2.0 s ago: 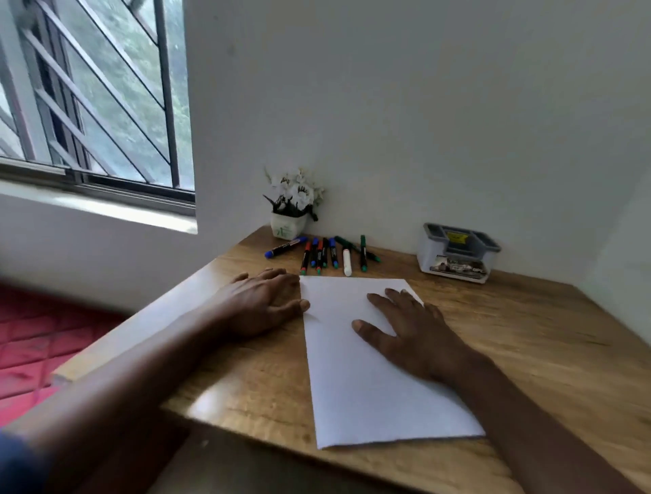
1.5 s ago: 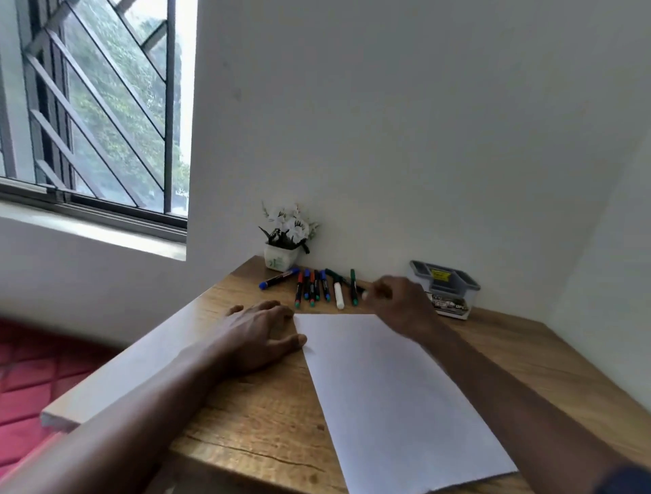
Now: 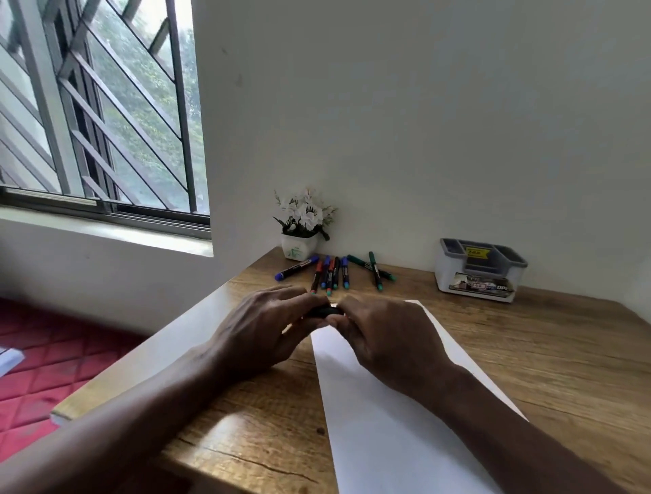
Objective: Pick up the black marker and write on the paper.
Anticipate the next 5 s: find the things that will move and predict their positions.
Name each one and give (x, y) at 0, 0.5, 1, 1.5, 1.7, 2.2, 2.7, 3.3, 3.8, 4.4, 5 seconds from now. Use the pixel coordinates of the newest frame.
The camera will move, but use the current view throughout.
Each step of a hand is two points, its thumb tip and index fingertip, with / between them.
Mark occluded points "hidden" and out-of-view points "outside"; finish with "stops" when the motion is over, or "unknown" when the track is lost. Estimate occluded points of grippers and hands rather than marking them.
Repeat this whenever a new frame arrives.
white-barrelled black marker: (337, 311) (353, 314) (379, 299) (399, 307) (379, 331) (423, 290) (382, 308) (370, 311) (368, 310) (372, 309) (374, 308)
black marker cap: (320, 311) (314, 309) (291, 280) (296, 287) stops
white sheet of paper: (402, 413) (402, 413) (402, 413) (402, 413) (399, 392) (448, 374) stops
left hand: (324, 319)/(330, 301) (319, 313)/(321, 307) (299, 282)/(292, 278) (303, 289)/(294, 277) (304, 294)/(288, 273) (321, 319)/(294, 277) (317, 311)/(295, 280) stops
right hand: (328, 316)/(338, 316) (321, 311)/(371, 329) (384, 305)/(360, 271) (363, 291)/(375, 295) (340, 333)/(354, 307) (381, 282)/(366, 281) (335, 305)/(329, 318) (319, 318)/(329, 323) (316, 316)/(325, 321) (319, 316)/(330, 322) (321, 314)/(332, 318)

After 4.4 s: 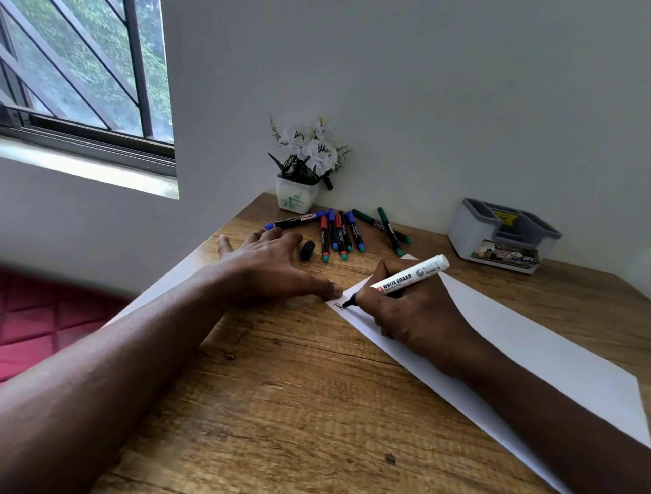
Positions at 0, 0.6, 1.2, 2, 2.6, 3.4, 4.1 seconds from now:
white-barrelled black marker: (401, 280) (403, 280) (402, 278) (408, 274) (409, 271) (426, 263) (433, 264)
black marker cap: (306, 251) (306, 251) (306, 251) (306, 251) (306, 251) (309, 249) (342, 254)
left hand: (338, 285)/(304, 234) (337, 284)/(303, 234) (338, 286)/(304, 236) (338, 286)/(303, 232) (337, 286)/(303, 234) (329, 254)/(316, 226) (338, 253)/(350, 244)
right hand: (352, 292)/(369, 300) (353, 290)/(368, 295) (359, 285)/(369, 294) (366, 279)/(374, 289) (368, 273)/(372, 286) (388, 257)/(376, 259) (412, 259)/(387, 257)

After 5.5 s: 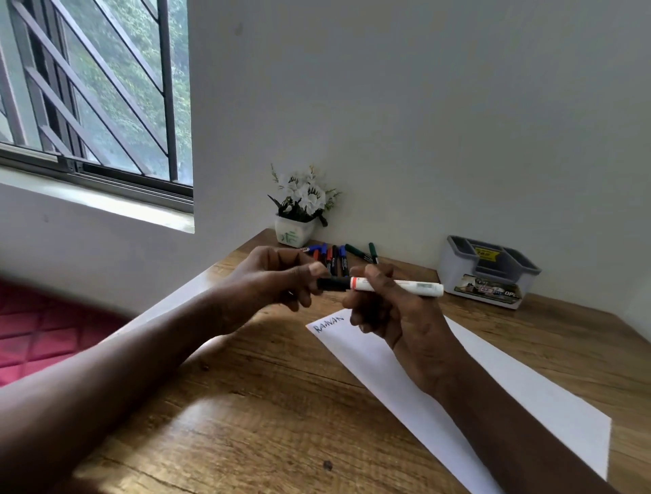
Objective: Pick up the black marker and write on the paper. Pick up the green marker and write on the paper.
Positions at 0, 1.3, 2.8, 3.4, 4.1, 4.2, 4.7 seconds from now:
white-barrelled black marker: (389, 286) (469, 223) (460, 237) stops
black marker cap: (333, 284) (487, 191) (464, 224) stops
green marker: (374, 258) (374, 258) (385, 240) (361, 305) (365, 310) (366, 311) (379, 304)
green marker cap: (372, 250) (372, 250) (377, 216) (339, 295) (350, 305) (351, 306) (318, 285)
left hand: (321, 275)/(321, 284) (322, 305)/(313, 265) (324, 308)/(310, 267) (332, 296)/(344, 282) (346, 297)/(350, 290) (347, 298)/(350, 291) (306, 284)/(313, 274)
right hand: (370, 275)/(350, 277) (474, 210)/(486, 181) (385, 252)/(388, 236) (373, 314)/(358, 295) (355, 310)/(366, 320) (357, 314)/(367, 322) (388, 302)/(373, 295)

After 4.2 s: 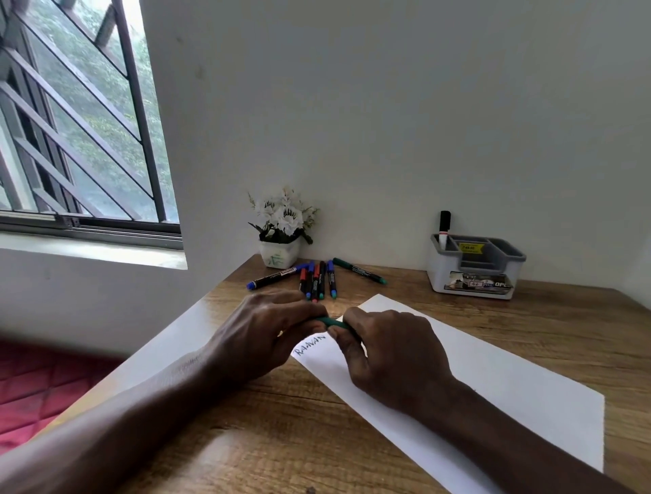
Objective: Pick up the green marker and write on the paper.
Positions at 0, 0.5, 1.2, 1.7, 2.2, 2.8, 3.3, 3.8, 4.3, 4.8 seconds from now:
green marker: (345, 325) (360, 315) (391, 308) (358, 305) (341, 301) (345, 300) (348, 299) (353, 296) stops
green marker cap: (330, 322) (301, 305) (291, 316) stops
left hand: (322, 315)/(328, 307) (288, 306)/(295, 294) (306, 325)/(285, 287) (306, 327)/(289, 291) stops
right hand: (331, 329)/(348, 336) (367, 313)/(354, 307) (359, 298)/(358, 304) (343, 302)/(327, 315) (323, 322)/(326, 325) (323, 321)/(327, 327) (327, 318)/(334, 325) (330, 313)/(337, 321) (330, 311)/(338, 320) (334, 310)/(343, 319)

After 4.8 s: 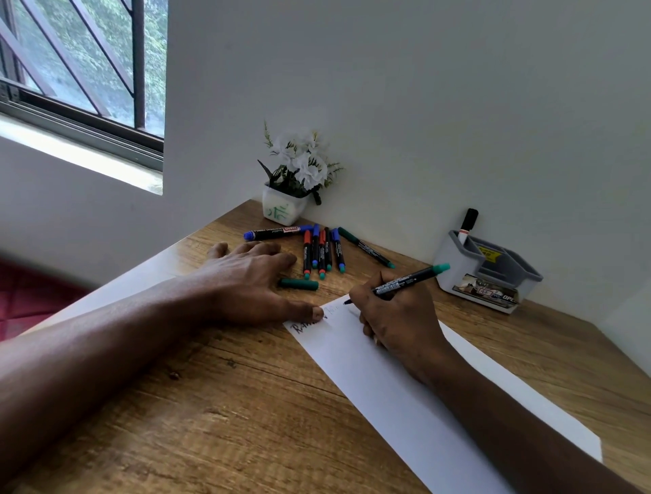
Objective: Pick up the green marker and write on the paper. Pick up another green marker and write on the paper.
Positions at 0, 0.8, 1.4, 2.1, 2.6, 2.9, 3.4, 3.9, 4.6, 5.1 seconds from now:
green marker: (400, 283) (400, 283) (421, 282) (402, 283) (387, 284) (380, 270) (413, 251) (506, 233) (472, 233) (471, 233)
green marker cap: (299, 283) (299, 283) (299, 283) (316, 269) (335, 279) (335, 272) (363, 238) (512, 199) (480, 217) (479, 218)
left hand: (321, 306)/(298, 255) (320, 306)/(298, 257) (321, 290)/(308, 254) (308, 271)/(318, 264) (322, 278)/(333, 275) (321, 272)/(323, 277) (340, 271)/(328, 256) (330, 306)/(304, 252) stops
right hand: (352, 289)/(359, 301) (355, 287)/(360, 299) (374, 274)/(367, 283) (371, 275)/(364, 271) (362, 276)/(358, 280) (351, 262)/(343, 271) (388, 236)/(371, 234) (503, 221)/(498, 203) (478, 232)/(485, 203) (434, 212)/(429, 194)

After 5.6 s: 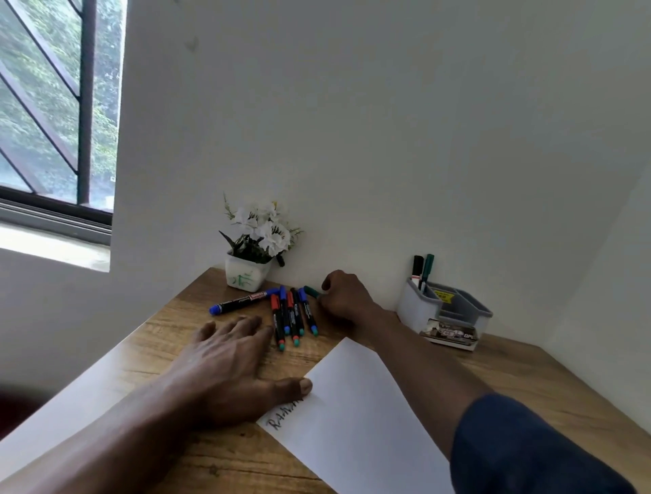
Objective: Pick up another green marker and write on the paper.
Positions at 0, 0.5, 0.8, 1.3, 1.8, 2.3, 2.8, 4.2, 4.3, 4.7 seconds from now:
green marker: (320, 296) (367, 296) (366, 377) (355, 370) (399, 347) (405, 373) (372, 359) (367, 343) stops
green marker cap: (312, 292) (343, 281) (338, 361) (331, 359) (293, 353) (287, 355) stops
left hand: (310, 381)/(277, 317) (314, 353)/(284, 297) (332, 362)/(330, 310) (319, 359)/(328, 343) (292, 355)/(284, 340) (312, 372)/(271, 332) (306, 373)/(272, 326) stops
right hand: (321, 298)/(327, 287) (359, 293)/(348, 282) (357, 373)/(345, 365) (356, 375)/(338, 348) (403, 339)/(384, 318) (373, 358)/(358, 363) (329, 366)/(320, 364) (329, 361)/(335, 370) stops

